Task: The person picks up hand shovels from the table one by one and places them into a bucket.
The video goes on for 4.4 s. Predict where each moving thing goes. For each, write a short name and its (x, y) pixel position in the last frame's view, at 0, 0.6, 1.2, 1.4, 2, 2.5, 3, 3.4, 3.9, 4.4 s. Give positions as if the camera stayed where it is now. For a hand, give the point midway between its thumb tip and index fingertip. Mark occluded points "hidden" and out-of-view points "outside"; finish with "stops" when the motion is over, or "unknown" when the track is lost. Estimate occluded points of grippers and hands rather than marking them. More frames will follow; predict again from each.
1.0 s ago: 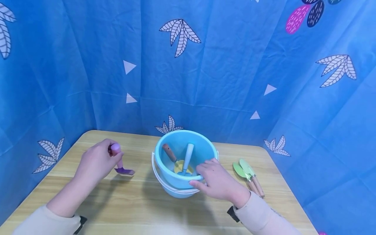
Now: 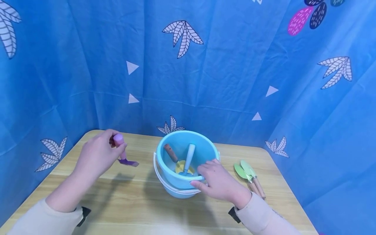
purple shovel with pink handle: (123, 157) (126, 151) (130, 143) (132, 141) (138, 134) (144, 131) (156, 134) (163, 140) (169, 149) (174, 157)
left hand: (119, 144) (123, 137) (127, 128) (129, 126) (134, 120) (139, 118) (149, 121) (157, 127) (165, 135) (171, 142)

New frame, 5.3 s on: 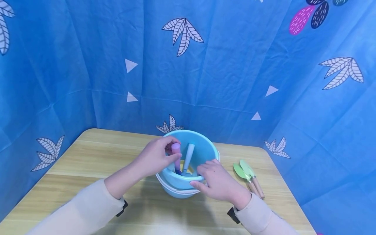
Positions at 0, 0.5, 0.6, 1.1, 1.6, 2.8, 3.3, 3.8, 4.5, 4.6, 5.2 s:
purple shovel with pink handle: (177, 164) (180, 166) (180, 166) (184, 170) (184, 169) (181, 167) (183, 165) stops
left hand: (179, 152) (182, 156) (182, 156) (186, 160) (185, 159) (176, 158) (181, 157) (184, 163) (183, 163) (183, 162) (185, 153)

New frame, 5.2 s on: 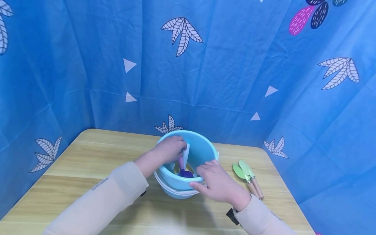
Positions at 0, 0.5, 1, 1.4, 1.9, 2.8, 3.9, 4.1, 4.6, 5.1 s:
left hand: (183, 153) (181, 154) (178, 164) (177, 168) (174, 174) (174, 180) (174, 180) (174, 181) (174, 180) (172, 178)
right hand: (193, 184) (195, 185) (194, 185) (194, 185) (194, 185) (194, 185) (194, 184) (196, 179) (208, 169) (223, 165)

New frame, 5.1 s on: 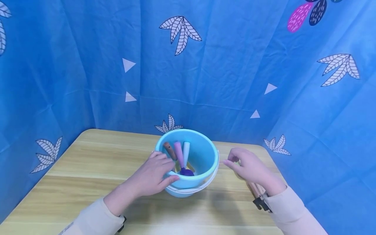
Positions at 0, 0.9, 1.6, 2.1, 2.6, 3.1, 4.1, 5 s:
narrow pale green trowel with wooden handle: (259, 187) (259, 187) (259, 187) (259, 187) (251, 174) (251, 173) (252, 168) (247, 156)
right hand: (224, 164) (238, 167) (251, 174) (252, 179) (253, 181) (254, 182) (256, 177) (258, 155)

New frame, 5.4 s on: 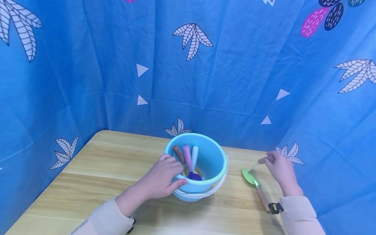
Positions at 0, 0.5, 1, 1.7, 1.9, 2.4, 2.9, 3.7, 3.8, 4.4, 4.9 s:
narrow pale green trowel with wooden handle: (258, 163) (258, 159) (258, 154) (256, 143) (253, 141) (250, 136) (240, 139) (224, 146) (222, 148) (216, 156) (214, 161)
right hand: (265, 157) (264, 153) (265, 147) (265, 138) (264, 135) (262, 132) (253, 135) (234, 141) (231, 142) (221, 149) (216, 154)

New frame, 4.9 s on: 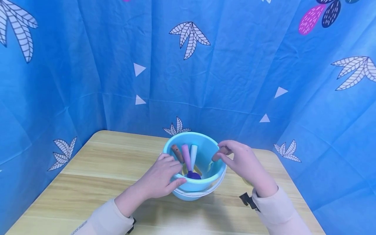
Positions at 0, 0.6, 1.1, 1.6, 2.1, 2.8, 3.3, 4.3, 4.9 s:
narrow pale green trowel with wooden handle: (213, 160) (211, 165) (209, 167) (207, 168) (203, 165) (200, 164) stops
right hand: (215, 153) (210, 158) (207, 161) (203, 160) (197, 155) (192, 152) (190, 151) (193, 149) (199, 150)

